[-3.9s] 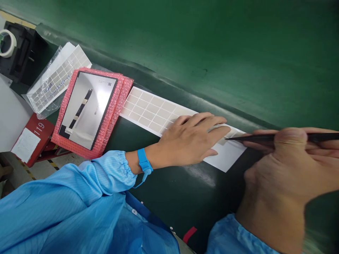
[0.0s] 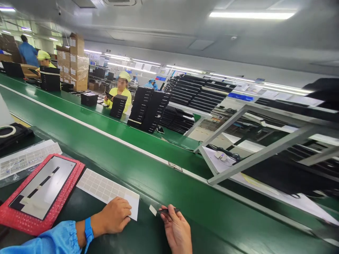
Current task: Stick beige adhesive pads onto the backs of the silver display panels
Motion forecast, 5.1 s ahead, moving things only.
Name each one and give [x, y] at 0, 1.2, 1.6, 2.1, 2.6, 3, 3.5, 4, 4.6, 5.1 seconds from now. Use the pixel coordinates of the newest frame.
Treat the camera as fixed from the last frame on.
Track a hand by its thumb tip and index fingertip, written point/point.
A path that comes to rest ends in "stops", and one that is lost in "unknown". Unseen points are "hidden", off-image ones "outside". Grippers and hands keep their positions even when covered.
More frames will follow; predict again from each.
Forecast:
black tweezers: [167, 212] [168, 201] [166, 201] [165, 201] [164, 207] [165, 210] [165, 208] [166, 204] stops
beige adhesive pad: [153, 210] [149, 201] [147, 199] [147, 199] [149, 205] [152, 210] [150, 208] [149, 202] stops
right hand: [169, 205]/[169, 207] [170, 193]/[165, 197] [166, 190]/[163, 197] [167, 191]/[162, 197] [166, 199]/[164, 204] [167, 204]/[167, 209] [166, 202]/[166, 206] [168, 193]/[165, 201] stops

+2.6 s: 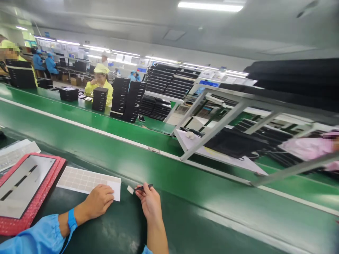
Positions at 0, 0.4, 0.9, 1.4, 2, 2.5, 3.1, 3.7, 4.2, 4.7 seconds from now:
beige adhesive pad: [130, 189] [133, 193] [131, 191] [131, 186] [131, 186] [131, 185] [131, 184] [133, 191] [134, 192] [137, 195]
left hand: [112, 200]/[113, 202] [111, 199]/[110, 202] [103, 211]/[102, 211] [106, 202]/[102, 203] [112, 199]/[102, 201] [114, 199]/[103, 202] [114, 199]/[104, 203] [112, 212]/[106, 215] [111, 218]/[107, 218] [115, 215]/[109, 220]

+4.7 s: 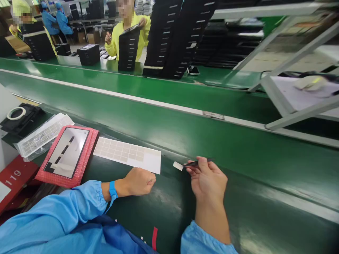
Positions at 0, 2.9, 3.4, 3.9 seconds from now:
black tweezers: [197, 163] hidden hidden [232, 181]
beige adhesive pad: [178, 166] hidden hidden [203, 177]
stack of silver panels in red bubble wrap: [69, 155] [73, 160] [76, 161] hidden
left hand: [150, 182]/[144, 186] [62, 172]/[63, 169] [71, 161]/[63, 166] unknown

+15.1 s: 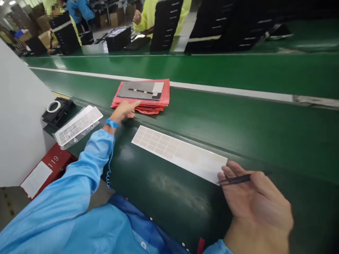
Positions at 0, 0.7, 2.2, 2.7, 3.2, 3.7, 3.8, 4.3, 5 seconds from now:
black tweezers: [243, 179] [235, 157] [234, 156] [234, 157] [232, 156] [248, 162] [252, 164] [284, 167] [285, 160]
beige adhesive pad: hidden [199, 160] [199, 160] [199, 160] [198, 162] [210, 164] [213, 164] [243, 160] [248, 154]
right hand: [251, 173]/[249, 179] [229, 154]/[240, 155] [230, 156]/[240, 158] stops

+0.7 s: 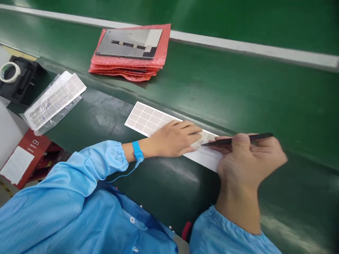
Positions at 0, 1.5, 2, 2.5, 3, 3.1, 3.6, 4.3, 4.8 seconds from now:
black tweezers: [237, 140] [239, 141] [238, 141] [236, 141] [252, 146] [255, 148] [283, 149] [287, 140] [283, 141]
beige adhesive pad: [197, 144] [197, 144] [197, 144] [195, 148] [208, 149] [211, 150] [243, 142] [251, 136] [249, 137]
left hand: [193, 149]/[198, 138] [195, 149]/[199, 141] [195, 149]/[199, 140] [195, 149]/[200, 140] [193, 150]/[199, 140] [192, 150]/[198, 140] [194, 153]/[197, 151] [194, 167]/[207, 160] [190, 166]/[200, 163]

